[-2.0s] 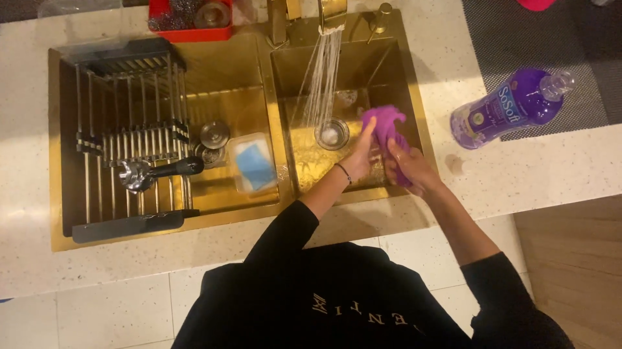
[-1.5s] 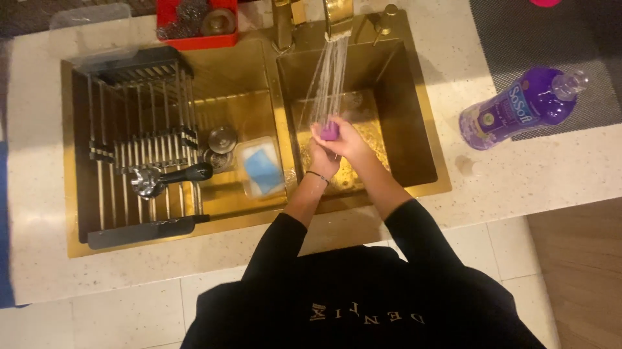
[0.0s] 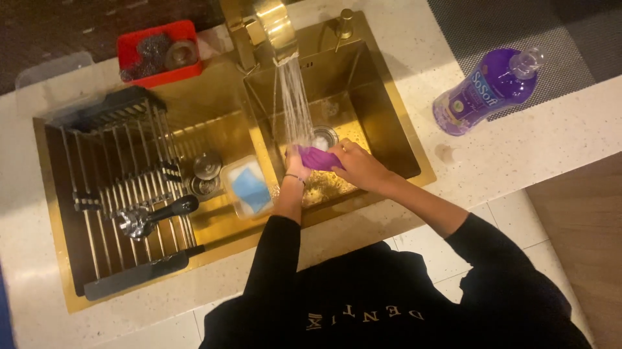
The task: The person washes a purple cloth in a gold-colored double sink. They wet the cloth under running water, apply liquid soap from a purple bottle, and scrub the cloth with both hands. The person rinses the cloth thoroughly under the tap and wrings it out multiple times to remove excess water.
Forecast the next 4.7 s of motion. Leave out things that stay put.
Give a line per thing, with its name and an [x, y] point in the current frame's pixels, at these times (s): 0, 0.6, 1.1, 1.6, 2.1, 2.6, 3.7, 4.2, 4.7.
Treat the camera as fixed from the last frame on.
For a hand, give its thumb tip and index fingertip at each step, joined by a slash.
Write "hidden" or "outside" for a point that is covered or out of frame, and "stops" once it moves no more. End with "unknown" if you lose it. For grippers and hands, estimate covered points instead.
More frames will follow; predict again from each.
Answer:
purple cloth: [320, 159] [312, 166] [319, 142] [305, 152] [339, 157] [327, 135] [340, 145] [335, 103] [331, 98]
gold faucet handle: [256, 32] [264, 27] [271, 23] hidden hidden hidden hidden hidden hidden
left hand: [297, 142]/[306, 145] [308, 146]/[309, 150] [311, 124]/[321, 129] [299, 140]/[298, 139] [312, 137]/[302, 143] [338, 119]/[341, 131] [328, 121]/[322, 120] [359, 108]/[355, 124] [357, 107]/[358, 118]
right hand: [332, 171]/[330, 155] [286, 127]/[275, 127] [275, 18]/[267, 13] [290, 92]/[296, 60] [332, 141]/[326, 147] [330, 162]/[335, 165] [337, 140]/[333, 133] [338, 157]/[343, 156] [346, 144]/[351, 143]

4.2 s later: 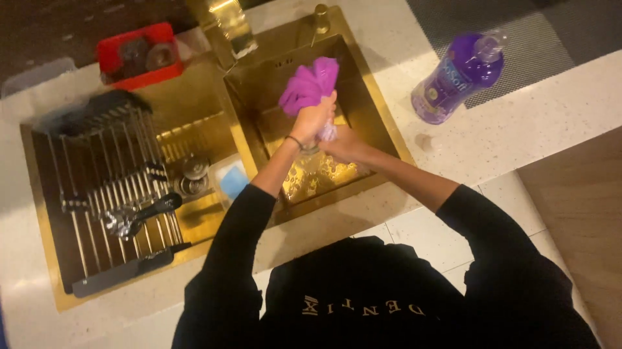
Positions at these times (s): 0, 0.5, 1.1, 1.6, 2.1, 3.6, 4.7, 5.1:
purple cloth: [312, 92] [311, 88] [306, 90] [306, 134] [324, 150] [346, 151] [345, 162] [352, 166]
left hand: [336, 96]/[333, 112] [337, 96]/[338, 108] [331, 99]/[333, 110] [313, 119]/[315, 127] [289, 117]/[298, 124] [323, 97]/[332, 98] [330, 79]/[335, 101] [314, 95]/[328, 109]
right hand: [317, 145]/[323, 144] [328, 133]/[333, 133] [328, 133]/[331, 134] [310, 142]/[324, 137] [321, 130]/[315, 133] [323, 143]/[324, 137] [310, 148]/[315, 153] [322, 143]/[326, 141]

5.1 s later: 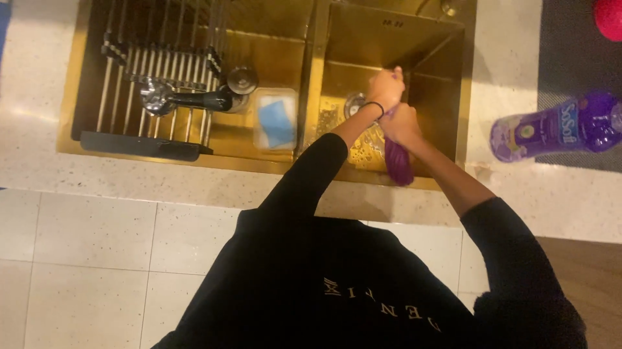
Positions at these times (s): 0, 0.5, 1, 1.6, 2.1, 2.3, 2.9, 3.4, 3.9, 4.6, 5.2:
purple cloth: [397, 155] [397, 160] [409, 125] [411, 144] [394, 139] [392, 140] [395, 139] [422, 163] [432, 132] [460, 145] [428, 143]
left hand: [402, 68]/[405, 89] [386, 75]/[389, 92] [411, 44]/[417, 46] [435, 32]/[423, 62] [390, 66]/[392, 82] [384, 69]/[386, 85] [385, 74]/[385, 90] [377, 110]/[370, 87] [379, 110]/[371, 97] [342, 119]/[343, 115] [395, 85]/[395, 66]
right hand: [383, 118]/[385, 119] [376, 120]/[382, 125] [390, 105]/[387, 111] [393, 103]/[396, 111] [375, 117]/[381, 122] [369, 120]/[380, 125] [370, 122]/[380, 127] [395, 144]/[402, 137] [420, 122]/[417, 109] [601, 160]/[542, 152] [484, 174]/[545, 143]

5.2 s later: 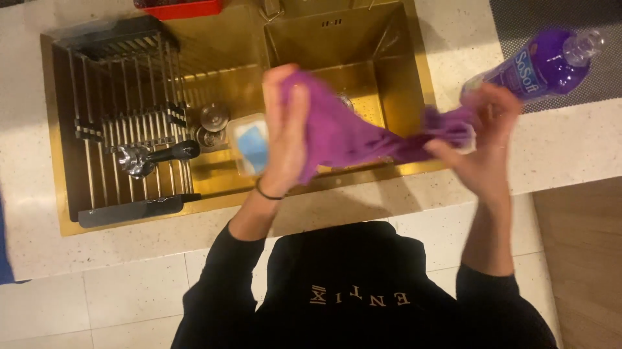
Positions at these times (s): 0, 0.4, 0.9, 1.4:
purple cloth: [360, 136] [406, 92] [387, 100] [400, 81]
left hand: [301, 92]/[299, 73] [394, 76]/[384, 45] [279, 71]/[282, 69] [271, 44]/[280, 39]
right hand: [432, 148]/[478, 101] [455, 83]/[453, 74] [474, 75]/[477, 42] [581, 44]/[565, 59]

